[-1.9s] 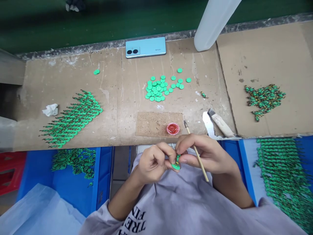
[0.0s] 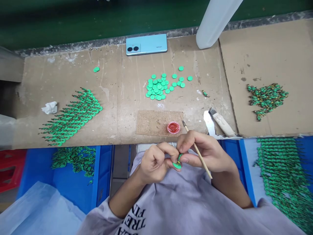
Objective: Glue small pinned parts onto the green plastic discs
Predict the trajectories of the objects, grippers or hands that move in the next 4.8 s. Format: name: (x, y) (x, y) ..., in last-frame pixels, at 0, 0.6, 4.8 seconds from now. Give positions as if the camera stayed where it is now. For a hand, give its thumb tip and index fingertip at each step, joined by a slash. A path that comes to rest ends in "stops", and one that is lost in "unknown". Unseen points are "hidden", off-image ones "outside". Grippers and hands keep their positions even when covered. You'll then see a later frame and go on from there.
left hand: (178, 164)/(159, 166) (187, 169)/(170, 165) (70, 94)/(71, 101)

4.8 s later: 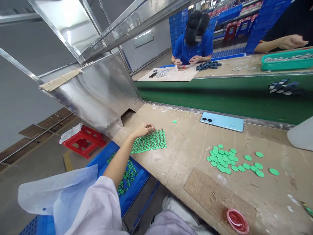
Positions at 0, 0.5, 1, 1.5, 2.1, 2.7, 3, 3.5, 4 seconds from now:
wooden-handled glue brush: hidden hidden hidden outside outside (275, 225) (274, 224) outside outside
green plastic disc: hidden hidden hidden hidden hidden (214, 206) (214, 207) (223, 222) (224, 226)
left hand: (157, 127)/(154, 130) (157, 127)/(155, 130) (161, 126)/(162, 126) (220, 167)/(230, 172) (214, 195)/(218, 201) (217, 211)/(217, 211) (218, 212)/(216, 211) (224, 226)/(227, 229) (224, 223)/(232, 231)

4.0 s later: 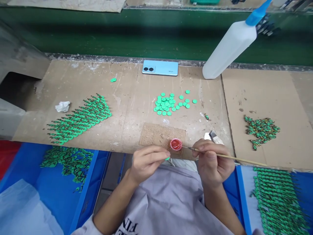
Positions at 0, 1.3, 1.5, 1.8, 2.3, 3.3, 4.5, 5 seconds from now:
wooden-handled glue brush: (223, 156) (202, 163) (201, 163) (200, 162) (189, 172) (197, 141) (213, 149) (204, 163)
left hand: (167, 156)/(172, 159) (173, 160)/(173, 151) (172, 160)/(173, 151) (172, 160)/(174, 151) (171, 158)/(174, 153) (174, 162)/(171, 155) stops
right hand: (208, 153)/(198, 151) (182, 159)/(175, 162) (181, 158)/(175, 161) (180, 158)/(175, 161) (169, 161)/(176, 169) (183, 139)/(181, 145) (192, 146)/(188, 150) (183, 160)/(180, 164)

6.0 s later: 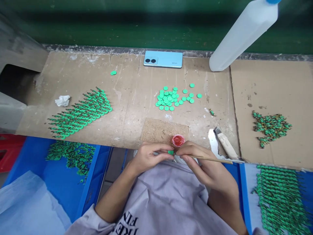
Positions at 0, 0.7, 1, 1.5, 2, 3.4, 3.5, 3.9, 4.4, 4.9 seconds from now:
wooden-handled glue brush: (204, 158) (199, 137) (198, 137) (212, 156) (208, 157) (285, 150) (277, 148) (285, 151) (218, 159) (201, 158)
small green and brown figurine: hidden hidden hidden hidden hidden (263, 138) (264, 139) (238, 141) (197, 145) (180, 153)
left hand: (174, 157)/(173, 152) (175, 157)/(173, 150) (176, 157)/(174, 151) (176, 157)/(174, 150) (176, 157)/(173, 150) (170, 152)/(170, 147) (171, 153)/(170, 147) (173, 156)/(171, 148) (175, 159)/(172, 150) (175, 160)/(173, 152)
right hand: (182, 156)/(175, 158) (184, 136)/(181, 142) (184, 136)/(181, 142) (195, 155)/(189, 157) (187, 154)/(182, 159) (266, 135)/(267, 135) (262, 135)/(263, 136) (263, 136)/(264, 136) (198, 148)/(199, 147) (181, 153)/(182, 152)

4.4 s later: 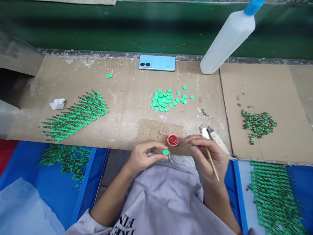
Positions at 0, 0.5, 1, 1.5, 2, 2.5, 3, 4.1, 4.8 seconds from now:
wooden-handled glue brush: (209, 155) (194, 156) (191, 157) (190, 158) (193, 163) (198, 163) (199, 165) (200, 162) (202, 162)
green plastic disc: (166, 152) (166, 153) (166, 156) (165, 159) (167, 171) (173, 176) (173, 174) (177, 173) (172, 171)
small green and brown figurine: (190, 144) (174, 152) (171, 153) (169, 156) (170, 165) (175, 168) (175, 167) (178, 165) (175, 163)
left hand: (170, 159)/(167, 150) (170, 159)/(168, 151) (170, 163)/(167, 155) (168, 161)/(166, 158) (170, 174)/(169, 173) (173, 175)/(167, 178) (173, 171)/(165, 178) (183, 176)/(163, 175) (170, 166)/(153, 175)
right hand: (191, 147)/(191, 145) (175, 152)/(175, 150) (171, 154)/(170, 152) (169, 157)/(168, 156) (171, 165)/(170, 165) (176, 167)/(176, 168) (175, 167)/(177, 169) (178, 165)/(181, 162) (185, 158)/(179, 159)

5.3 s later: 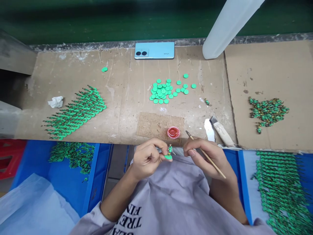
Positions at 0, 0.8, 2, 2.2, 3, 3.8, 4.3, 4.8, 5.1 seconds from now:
wooden-handled glue brush: (205, 155) (207, 157) (203, 159) (202, 158) (202, 162) (198, 162) stops
green plastic disc: (168, 157) (168, 156) (177, 165) (176, 164) (177, 156) stops
small green and brown figurine: (170, 150) (169, 149) (180, 157) (179, 156) (177, 148) stops
left hand: (170, 155)/(152, 165) (170, 154)/(152, 164) (185, 171)/(164, 164) (182, 166)/(161, 164) (182, 164)/(173, 156) (180, 159)/(173, 158) (182, 160)/(170, 157) (177, 155)/(164, 158) (174, 152)/(161, 160)
right hand: (187, 150)/(185, 155) (190, 154)/(190, 158) (180, 159)/(176, 154) (180, 157)/(177, 152) (181, 156)/(181, 159) (180, 154)/(179, 159) (179, 153)/(179, 158) (178, 153)/(178, 157) (178, 154)/(177, 157)

